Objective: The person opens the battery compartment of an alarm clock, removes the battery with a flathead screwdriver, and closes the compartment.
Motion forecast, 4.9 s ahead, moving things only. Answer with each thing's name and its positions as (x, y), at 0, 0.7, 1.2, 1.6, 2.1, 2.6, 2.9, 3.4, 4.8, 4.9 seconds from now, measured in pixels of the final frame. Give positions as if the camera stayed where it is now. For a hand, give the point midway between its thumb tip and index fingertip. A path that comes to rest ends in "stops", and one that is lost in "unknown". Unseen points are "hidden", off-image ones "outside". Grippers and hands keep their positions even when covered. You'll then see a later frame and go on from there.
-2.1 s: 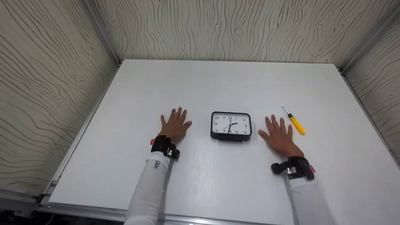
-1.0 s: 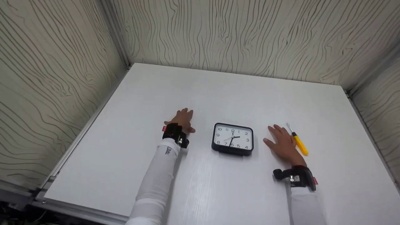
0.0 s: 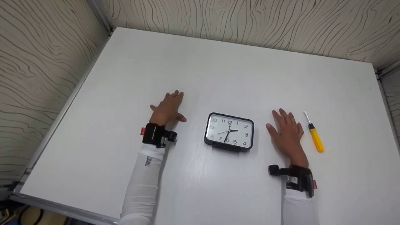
black rectangular alarm clock: (229, 132) (229, 132) (229, 132) (231, 132) (231, 129) (233, 124) (233, 123) (234, 121) (237, 119) (237, 119)
left hand: (189, 112) (201, 111) (229, 133) (228, 137) (227, 134) (227, 131) (227, 130) stops
right hand: (275, 124) (266, 124) (248, 140) (249, 140) (249, 136) (252, 131) (253, 131) (256, 128) stops

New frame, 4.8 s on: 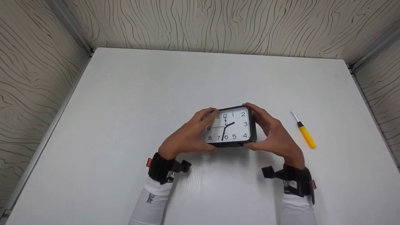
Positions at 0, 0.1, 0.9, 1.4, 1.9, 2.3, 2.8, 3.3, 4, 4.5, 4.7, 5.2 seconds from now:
left hand: (222, 135) (222, 135) (223, 136) (225, 137) (225, 136) (226, 137) (229, 137) stops
right hand: (251, 131) (251, 131) (251, 130) (251, 130) (251, 129) (251, 129) (248, 129) (247, 130) (244, 131) stops

